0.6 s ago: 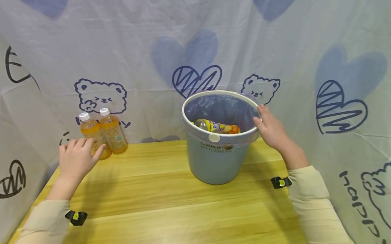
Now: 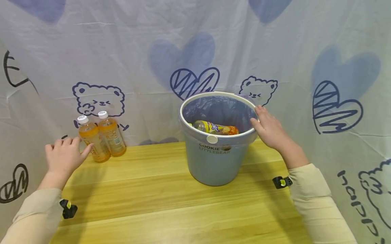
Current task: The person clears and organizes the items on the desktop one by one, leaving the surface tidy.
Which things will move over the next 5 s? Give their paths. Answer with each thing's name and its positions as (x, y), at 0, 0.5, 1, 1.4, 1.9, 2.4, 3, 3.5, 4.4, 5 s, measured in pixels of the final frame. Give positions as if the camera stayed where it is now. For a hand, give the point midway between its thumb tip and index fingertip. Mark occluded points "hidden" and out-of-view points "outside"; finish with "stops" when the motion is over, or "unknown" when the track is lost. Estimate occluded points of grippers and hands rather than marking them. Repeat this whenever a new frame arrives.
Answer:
orange drink bottle with white cap: (93, 140) (93, 140) (93, 140) (93, 139) (94, 139) (94, 141) (95, 144) (100, 147) (113, 145) (122, 142)
left hand: (91, 143) (91, 138) (91, 134) (88, 130) (90, 128) (93, 133) (95, 137) (100, 139) (109, 141) (116, 138)

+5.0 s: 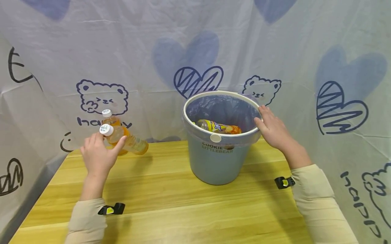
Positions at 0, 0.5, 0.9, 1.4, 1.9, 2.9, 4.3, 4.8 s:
orange drink bottle with white cap: (126, 140) (134, 132) (139, 119) (146, 106) (151, 94) (181, 105) (215, 126) hidden
left hand: (119, 136) (126, 128) (132, 117) (139, 105) (144, 97) (168, 107) (185, 116) (180, 124)

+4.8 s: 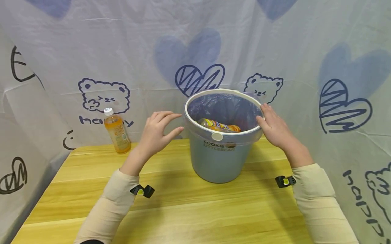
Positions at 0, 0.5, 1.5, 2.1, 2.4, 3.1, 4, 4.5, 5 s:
left hand: (181, 123) (173, 128) (139, 131) (124, 131) (120, 129) (111, 123) (116, 122) (116, 122) (119, 124)

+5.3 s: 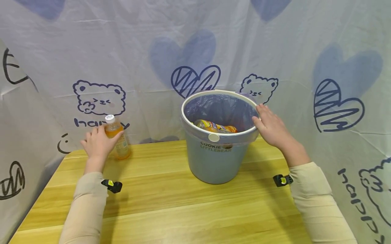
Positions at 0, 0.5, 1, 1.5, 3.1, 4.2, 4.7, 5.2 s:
orange drink bottle with white cap: (117, 138) (122, 141) (127, 138) (136, 130) (144, 98) (161, 88) (182, 104) (191, 110)
left hand: (117, 128) (121, 130) (126, 129) (132, 124) (138, 97) (153, 87) (171, 102) (180, 111)

